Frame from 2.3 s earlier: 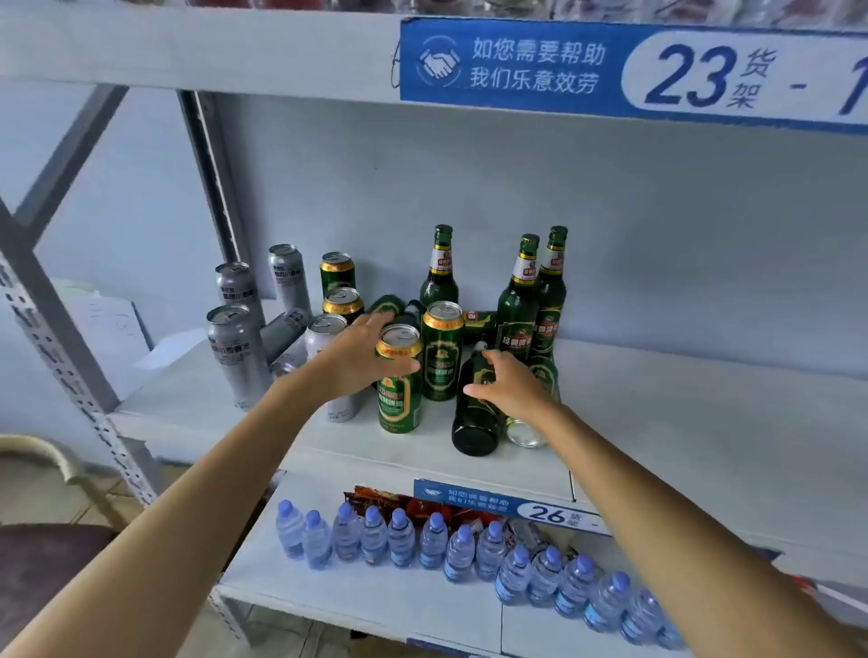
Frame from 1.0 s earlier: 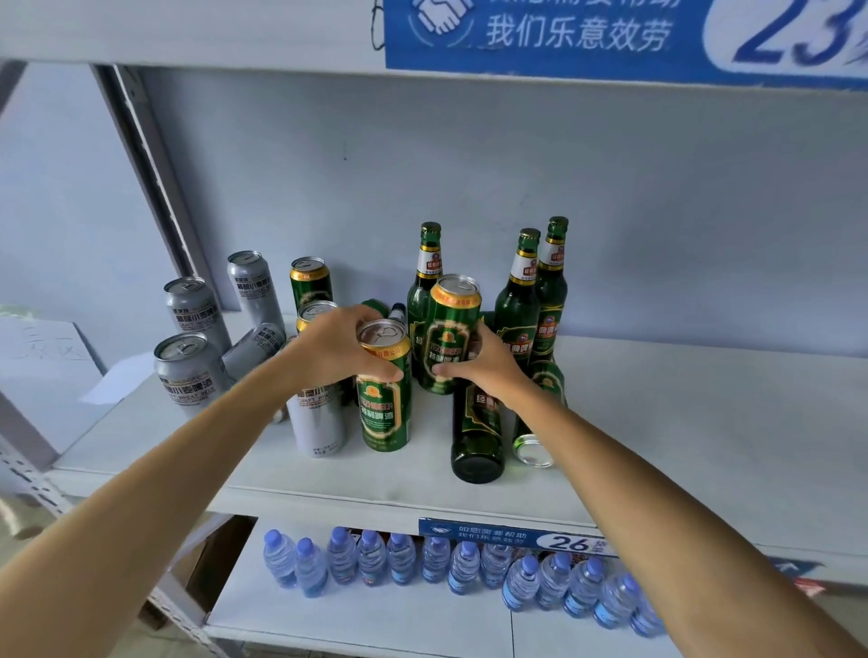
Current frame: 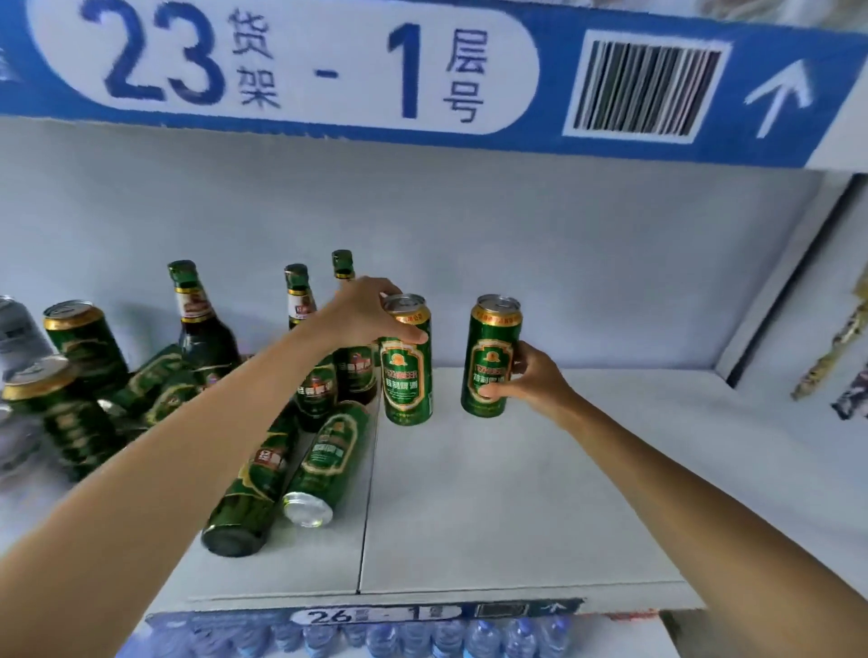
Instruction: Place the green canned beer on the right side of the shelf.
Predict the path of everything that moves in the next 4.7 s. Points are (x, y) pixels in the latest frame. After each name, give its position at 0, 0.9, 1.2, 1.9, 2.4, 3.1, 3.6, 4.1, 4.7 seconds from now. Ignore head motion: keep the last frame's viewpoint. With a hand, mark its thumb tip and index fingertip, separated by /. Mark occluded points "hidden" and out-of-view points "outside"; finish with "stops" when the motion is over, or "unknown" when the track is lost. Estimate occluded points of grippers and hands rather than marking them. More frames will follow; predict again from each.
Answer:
green beer can: (406, 364) (434, 359) (435, 359) (431, 352) stops
green beer can: (325, 464) (325, 464) (325, 464) (325, 464) (325, 464) (327, 463) (354, 457) (338, 439) (327, 414)
green beer can: (61, 414) (61, 414) (61, 414) (61, 414) (61, 414) (61, 414) (61, 414) (77, 427) outside
left hand: (426, 335)/(404, 301) (455, 344)/(430, 315) (460, 341)/(427, 305) (336, 362)/(330, 350) (175, 429)/(181, 418) (144, 458)/(165, 449) (139, 395)/(150, 397) (83, 397)/(53, 365) outside
right hand: (480, 391)/(492, 354) (478, 391)/(486, 359) (477, 383)/(492, 343) (391, 359)/(405, 340) (310, 426)/(350, 426) (286, 480)/(324, 483) (326, 492)/(356, 479) (314, 492)/(331, 452) (292, 466)/(337, 414)

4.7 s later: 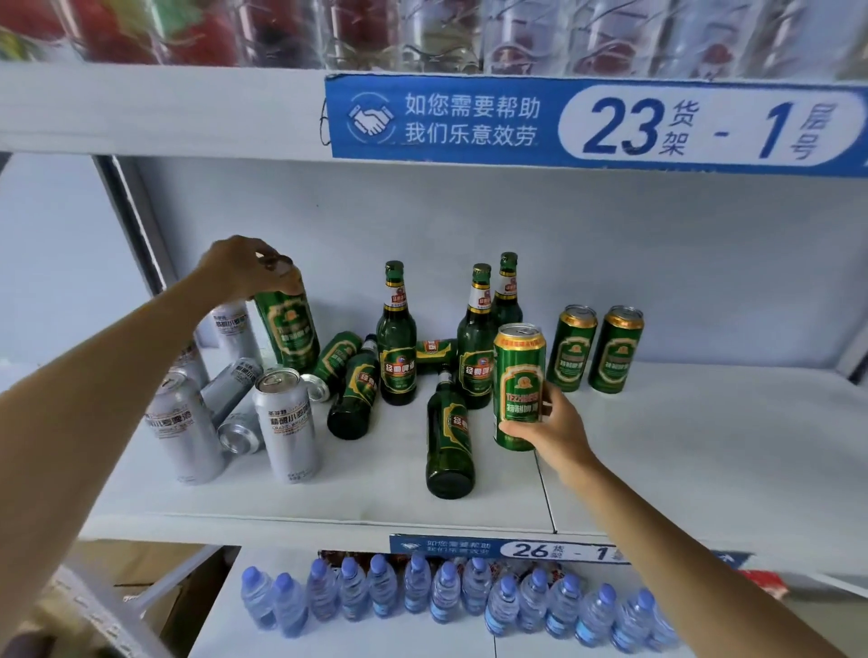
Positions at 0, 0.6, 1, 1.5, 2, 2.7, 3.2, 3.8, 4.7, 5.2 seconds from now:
green beer can: (518, 387) (615, 384) (654, 378) (638, 382) (634, 379) (638, 372) stops
green beer can: (286, 319) (467, 342) (577, 369) (588, 378) (588, 379) (584, 372) stops
left hand: (306, 285)/(280, 269) (488, 308)/(474, 280) (605, 349)/(582, 319) (618, 362)/(595, 330) (618, 363)/(595, 325) (555, 316)/(534, 306) (336, 339)/(324, 335) (291, 323)/(284, 324) (360, 332)/(353, 336) (365, 335)/(344, 335)
right hand: (500, 426)/(524, 388) (593, 420)/(617, 389) (637, 409)/(661, 381) (622, 414)/(643, 384) (616, 414)/(639, 384) (618, 331)/(615, 322) (422, 367)/(440, 368) (373, 369)/(397, 375) (405, 373)/(422, 373) (393, 366)/(406, 370)

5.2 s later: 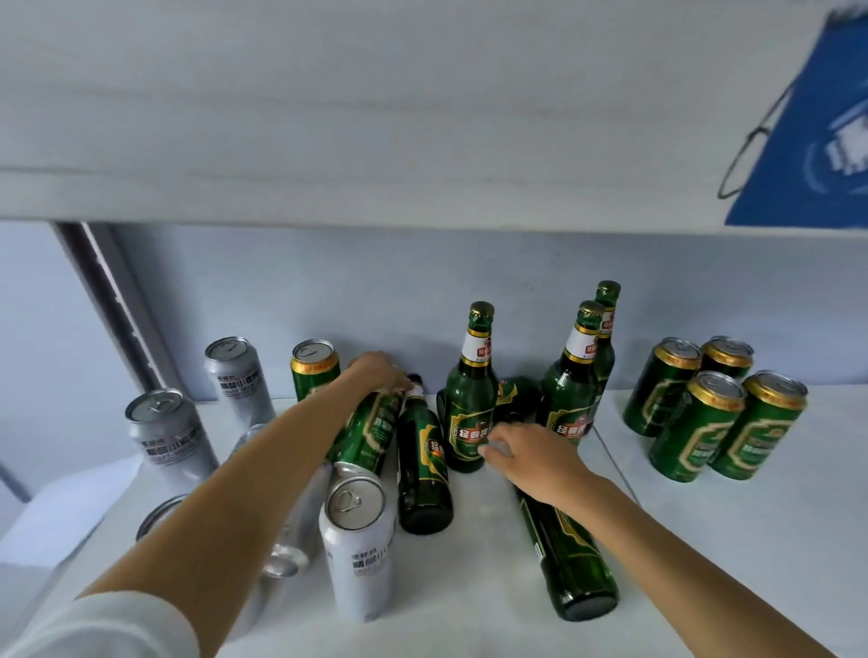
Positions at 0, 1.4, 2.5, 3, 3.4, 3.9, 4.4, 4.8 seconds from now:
green beer can: (368, 431) (205, 320) (367, 399) (608, 515) (765, 515) (779, 498) (773, 503) (767, 490)
green beer can: (316, 372) (317, 391) (468, 398) (725, 507) (836, 494) (795, 483) (789, 486) (841, 500)
left hand: (415, 384)/(383, 382) (212, 271)/(196, 248) (388, 336)/(349, 266) (654, 476)/(619, 411) (825, 484)/(762, 422) (826, 482)/(775, 429) (818, 486)/(765, 431) (843, 450)/(752, 404)
right hand: (479, 440)/(488, 438) (312, 441)/(318, 399) (462, 476)/(474, 417) (734, 597)/(721, 526) (859, 570)/(833, 506) (831, 541)/(812, 493) (825, 548)/(809, 495) outside/(856, 433)

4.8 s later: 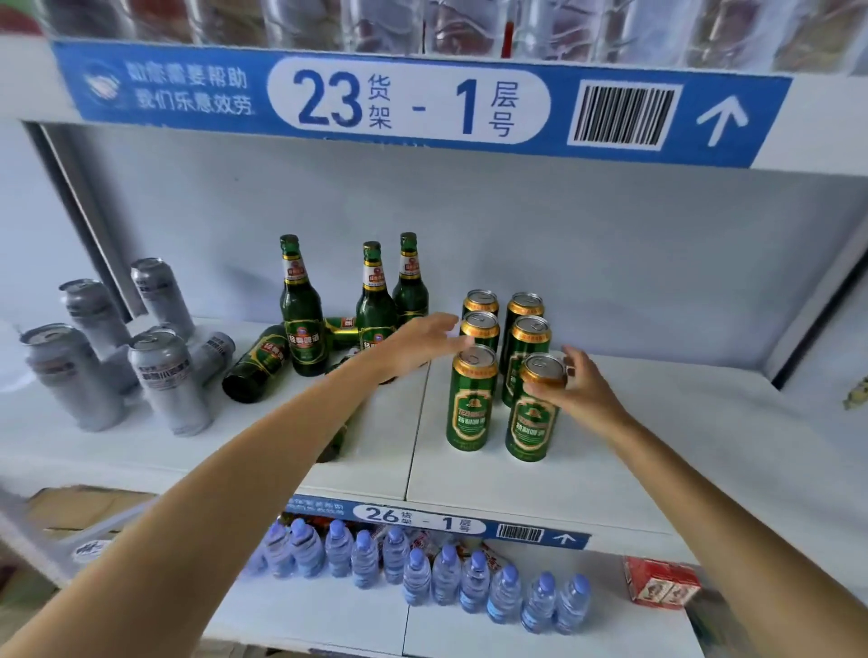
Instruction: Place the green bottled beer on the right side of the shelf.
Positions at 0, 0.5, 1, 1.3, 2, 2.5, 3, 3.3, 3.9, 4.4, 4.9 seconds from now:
green glass beer bottle: (301, 312) (301, 312) (301, 312) (300, 311) (299, 310) (282, 291) (259, 303) (261, 368) (488, 499) (653, 404) (580, 316)
green glass beer bottle: (376, 307) (376, 307) (376, 307) (377, 318) (382, 327) (382, 323) (384, 332) (415, 400) (653, 518) (742, 420) (648, 336)
left hand: (474, 343)/(458, 320) (315, 274)/(313, 281) (276, 278)/(261, 274) (295, 271)/(290, 263) (305, 273)/(300, 264) (285, 251)/(280, 243) (264, 246)/(257, 230) (274, 295)/(265, 278) (535, 418)/(516, 397) (692, 341)/(667, 329) (607, 277)/(590, 265)
right hand: (523, 392)/(552, 356) (380, 316)/(396, 286) (365, 367)/(391, 345) (363, 364)/(389, 340) (359, 368)/(392, 346) (359, 365)/(394, 344) (351, 390)/(391, 354) (381, 473)/(417, 427) (606, 600)/(638, 535) (708, 478)/(725, 439) (625, 378)/(646, 353)

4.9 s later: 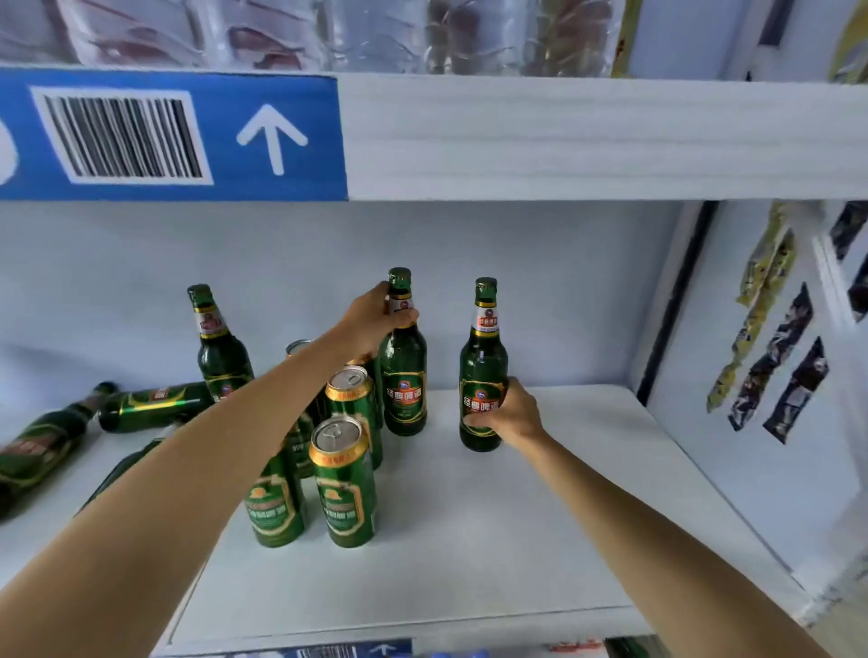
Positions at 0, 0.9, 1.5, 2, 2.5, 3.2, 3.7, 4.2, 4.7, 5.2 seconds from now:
green glass beer bottle: (483, 372) (465, 361) (460, 355) stops
green glass beer bottle: (221, 355) (221, 355) (221, 355) (221, 355) (221, 355) (221, 362) (238, 364) (197, 388) (112, 460) (169, 538)
green glass beer bottle: (125, 471) (125, 471) (125, 471) (125, 471) (125, 471) (129, 520) (107, 505) (46, 459) outside outside
left hand: (416, 315)/(404, 302) (423, 323)/(411, 307) (379, 307)/(371, 288) (140, 379)/(147, 377) outside (175, 422)/(150, 447) (146, 420)/(138, 424) (51, 361)/(68, 375) outside outside
right hand: (462, 422)/(489, 388) (447, 410)/(472, 377) (474, 374)/(498, 370) (289, 406)/(335, 404) (93, 445)/(156, 442) (195, 414)/(236, 398) (209, 411)/(259, 375) (162, 440)/(213, 403) (52, 534)/(129, 481) (109, 647)/(177, 561)

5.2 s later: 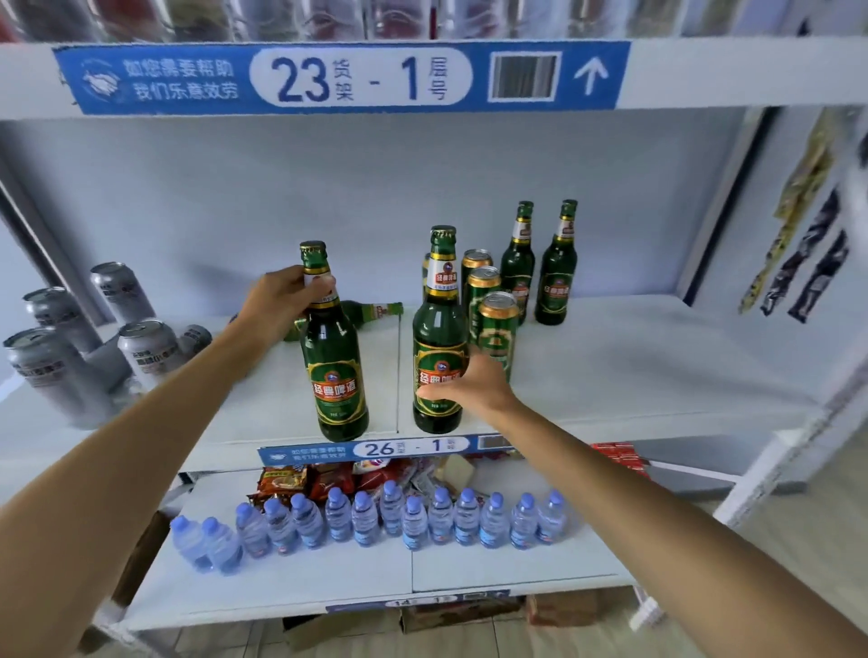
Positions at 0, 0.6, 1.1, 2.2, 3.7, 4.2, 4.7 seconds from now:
green glass beer bottle: (439, 341) (634, 315) (594, 277) (568, 294) (568, 294) (568, 294) hidden
green glass beer bottle: (331, 353) (542, 312) (543, 278) (532, 277) stops
green glass beer bottle: (355, 315) (355, 315) (355, 315) (355, 315) (355, 315) (337, 319) (335, 311)
left hand: (333, 275)/(333, 285) (558, 232)/(550, 241) (558, 231)/(551, 226) (536, 226)/(519, 221) (262, 279)/(253, 286) (240, 261)/(230, 270) (242, 256)/(227, 266)
right hand: (420, 395)/(434, 361) (616, 365)/(628, 334) (579, 314)/(594, 292) (585, 303)/(605, 295) (341, 325)/(368, 318) (377, 297)/(394, 302) (378, 276)/(386, 279)

